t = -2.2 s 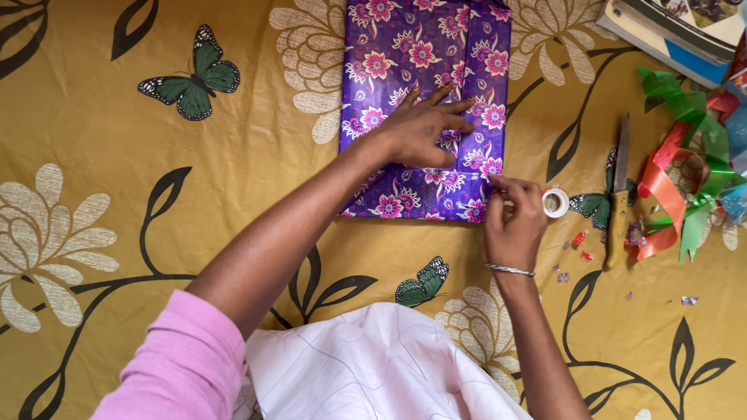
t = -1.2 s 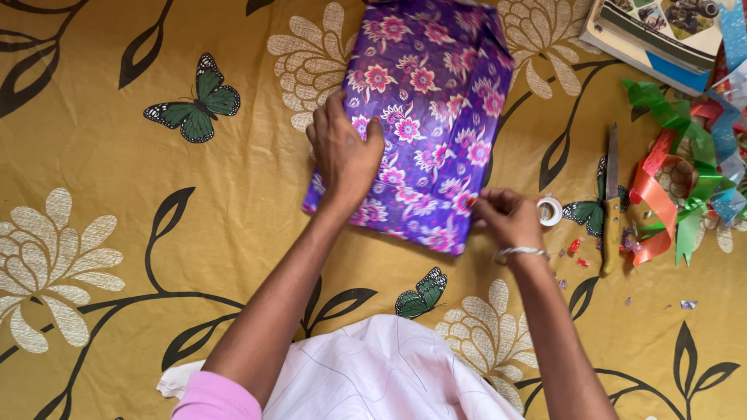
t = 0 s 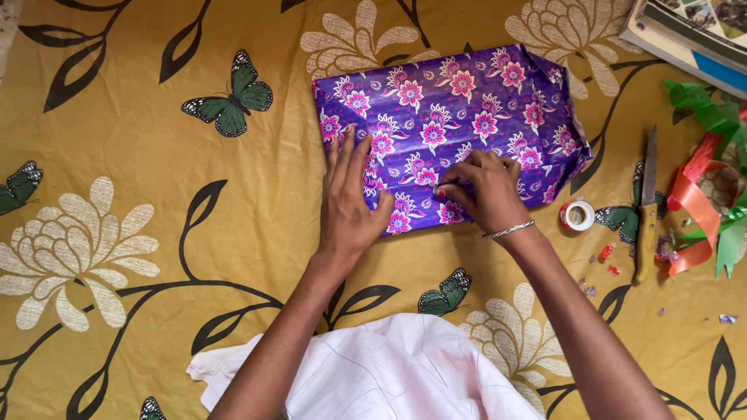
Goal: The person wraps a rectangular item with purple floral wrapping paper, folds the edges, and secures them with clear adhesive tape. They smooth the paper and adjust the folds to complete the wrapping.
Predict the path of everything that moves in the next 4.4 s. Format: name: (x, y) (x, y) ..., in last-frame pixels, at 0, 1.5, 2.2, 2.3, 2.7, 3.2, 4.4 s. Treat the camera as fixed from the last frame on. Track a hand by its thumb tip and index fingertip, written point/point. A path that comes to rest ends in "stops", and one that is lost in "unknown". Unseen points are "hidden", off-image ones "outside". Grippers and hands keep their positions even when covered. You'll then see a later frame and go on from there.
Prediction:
right hand: (438, 192)/(444, 182) (437, 183)/(450, 173) (404, 170)/(403, 163) (398, 166)/(402, 160) (392, 165)/(397, 163) (397, 164)/(398, 162) (399, 156)/(402, 158)

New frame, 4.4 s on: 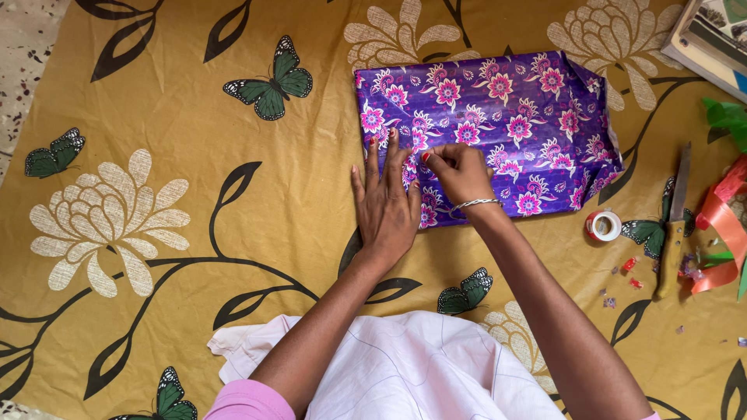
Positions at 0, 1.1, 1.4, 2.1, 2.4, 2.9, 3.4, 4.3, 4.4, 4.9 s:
left hand: (414, 186)/(403, 144) (413, 185)/(409, 158) (413, 184)/(411, 157) (419, 188)/(416, 166) (417, 188)/(414, 166) (419, 187)/(416, 158) (413, 182)/(408, 149) (391, 174)/(400, 143) (394, 173)/(399, 140) (430, 204)/(398, 139)
right hand: (426, 156)/(428, 158) (423, 160)/(427, 162) (423, 160)/(427, 162) (431, 158)/(429, 157) (468, 143)/(461, 134) (459, 150)/(452, 138) (458, 149)/(451, 137) (471, 189)/(476, 171) (469, 191)/(477, 177) (467, 186)/(483, 177)

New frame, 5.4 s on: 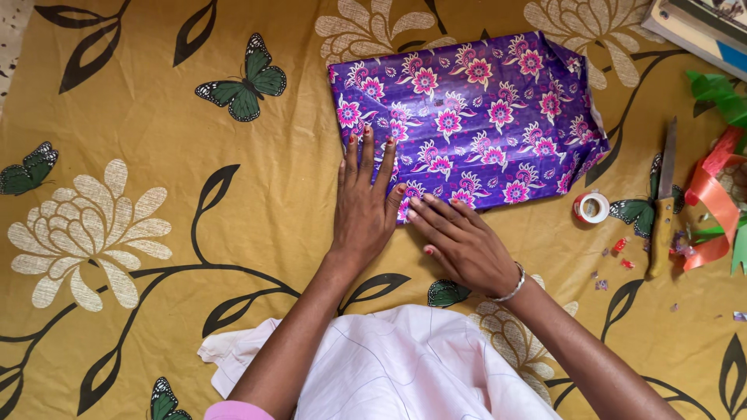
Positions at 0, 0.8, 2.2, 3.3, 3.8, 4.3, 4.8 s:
purple floral wrapped package: (462, 127) (462, 127) (452, 146) (442, 157) (434, 157) (441, 154) (441, 154)
left hand: (405, 184)/(391, 138) (414, 197)/(398, 144) (474, 227)/(460, 156) (468, 226)/(463, 207) (467, 226)/(461, 214) (469, 226)/(465, 211) (474, 225)/(462, 212)
right hand: (425, 247)/(411, 210) (430, 190)/(424, 148) (492, 88)/(509, 46) (498, 126)/(502, 78) (458, 148)/(437, 112) (459, 202)/(439, 182) (515, 232)/(480, 223)

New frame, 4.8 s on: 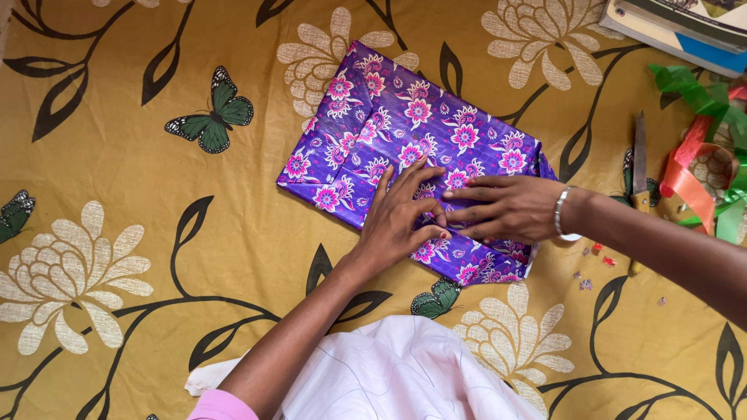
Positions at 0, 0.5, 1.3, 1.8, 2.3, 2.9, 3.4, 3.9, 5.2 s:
left hand: (447, 237)/(434, 225) (452, 232)/(439, 221) (459, 225)/(459, 213) (487, 259)/(495, 204) (494, 265)/(495, 204) (484, 271)/(497, 201) (483, 271)/(496, 203) (486, 260)/(496, 202) (491, 249)/(497, 201)
right hand: (494, 239)/(457, 233) (485, 246)/(482, 237) (485, 246)/(500, 237) (502, 249)/(506, 240) (518, 302)/(519, 291) (517, 295)/(508, 276) (506, 264)/(512, 252) (503, 261)/(510, 252) (498, 259)/(510, 251)

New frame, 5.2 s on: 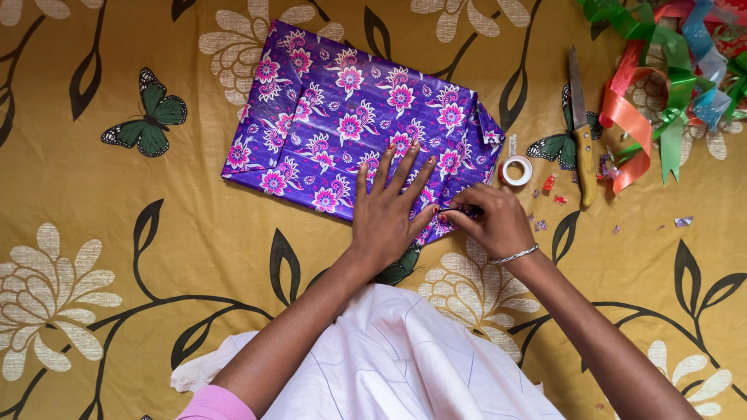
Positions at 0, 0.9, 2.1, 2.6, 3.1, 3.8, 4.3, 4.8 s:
small roll of clear tape: (516, 170) (516, 170) (516, 170) (516, 170) (516, 170) (516, 170) (525, 167) (536, 163)
left hand: (435, 208)/(433, 158) (439, 221)/(432, 159) (437, 220)/(433, 158) (439, 219)/(434, 157) (438, 219)/(434, 158) (440, 217)/(439, 158) (439, 216)/(458, 174) (438, 216)/(458, 170)
right hand: (445, 216)/(458, 207) (441, 213)/(471, 195) (463, 221)/(504, 215) (441, 230)/(492, 217) (469, 209)/(511, 209) (462, 217)/(487, 185) (466, 209)/(485, 96) (465, 199)/(482, 145)

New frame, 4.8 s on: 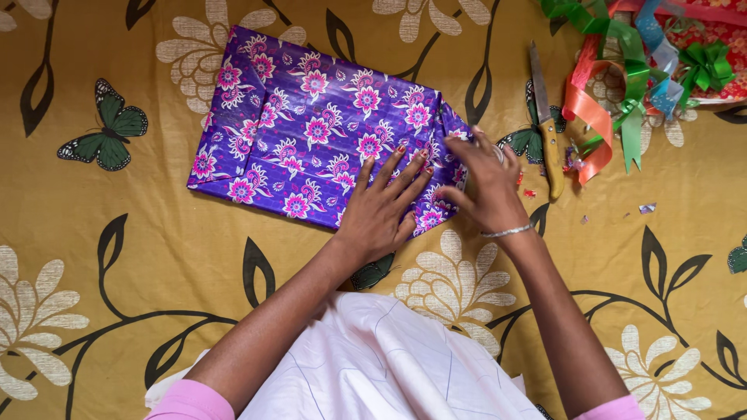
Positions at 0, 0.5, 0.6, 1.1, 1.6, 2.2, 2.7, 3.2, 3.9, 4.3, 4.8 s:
purple floral wrapped package: (329, 134) (329, 134) (329, 134) (329, 134) (329, 134) (326, 136) (337, 126) (370, 109) (398, 90) (405, 107) (409, 107)
small roll of clear tape: (502, 157) (516, 167) (519, 167) (537, 163) stops
left hand: (412, 213)/(429, 167) (411, 213)/(426, 169) (415, 211)/(428, 169) (418, 210)/(436, 177) (427, 218)/(425, 211) (441, 227)/(429, 209) (443, 233)/(434, 212) (407, 226)/(394, 161) (386, 209)/(353, 167) (388, 220)/(369, 179) (365, 208)/(367, 191)
right hand: (438, 196)/(452, 142) (501, 164)/(503, 144) (490, 160)/(488, 148) (468, 159)/(470, 141) (462, 156)/(469, 140) (441, 105)/(442, 87) (438, 90)/(448, 88) (473, 130)/(483, 137) (477, 149)/(486, 158) (480, 161)/(501, 147) (474, 197)/(480, 178)

